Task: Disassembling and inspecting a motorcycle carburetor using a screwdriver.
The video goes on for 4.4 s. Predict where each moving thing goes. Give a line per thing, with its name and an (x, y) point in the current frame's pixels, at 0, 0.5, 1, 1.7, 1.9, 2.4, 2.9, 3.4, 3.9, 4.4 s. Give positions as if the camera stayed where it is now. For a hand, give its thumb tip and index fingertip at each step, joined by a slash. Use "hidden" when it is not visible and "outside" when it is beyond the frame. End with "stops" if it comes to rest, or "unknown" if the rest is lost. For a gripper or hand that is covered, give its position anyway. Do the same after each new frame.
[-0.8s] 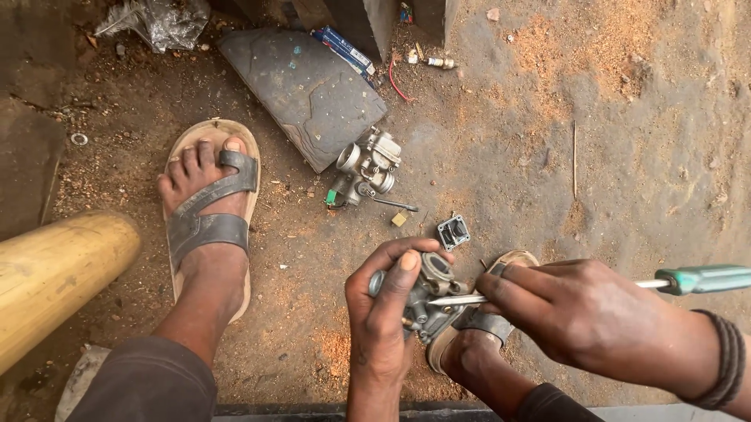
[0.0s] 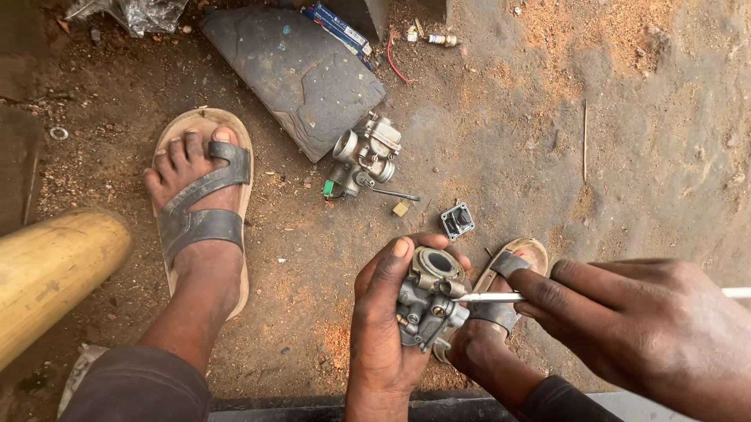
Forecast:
grey metal carburetor body: (431, 297) (416, 285) (421, 290) (405, 276) (408, 287) (402, 300) (403, 302) (411, 307) (417, 311) (408, 297)
screwdriver with green handle: (610, 294) (498, 300) (600, 278) (471, 275) (487, 270) (594, 295) (595, 287) (601, 289) (611, 314) (609, 315)
left hand: (399, 244)/(442, 242) (378, 239)/(417, 227) (386, 235)/(430, 232) (360, 239)/(400, 222) (365, 241)/(412, 229) (375, 248)/(431, 243) (374, 251)/(423, 250) (388, 250)/(445, 257) (385, 254)/(434, 267) (374, 248)/(423, 236)
right hand: (550, 330)/(514, 273) (494, 318)/(481, 292) (526, 305)/(501, 261) (470, 286)/(469, 283) (499, 291)/(484, 274) (502, 316)/(490, 287) (508, 297)/(506, 278) (518, 316)/(501, 290) (498, 352)/(514, 328) (489, 311)/(489, 295)

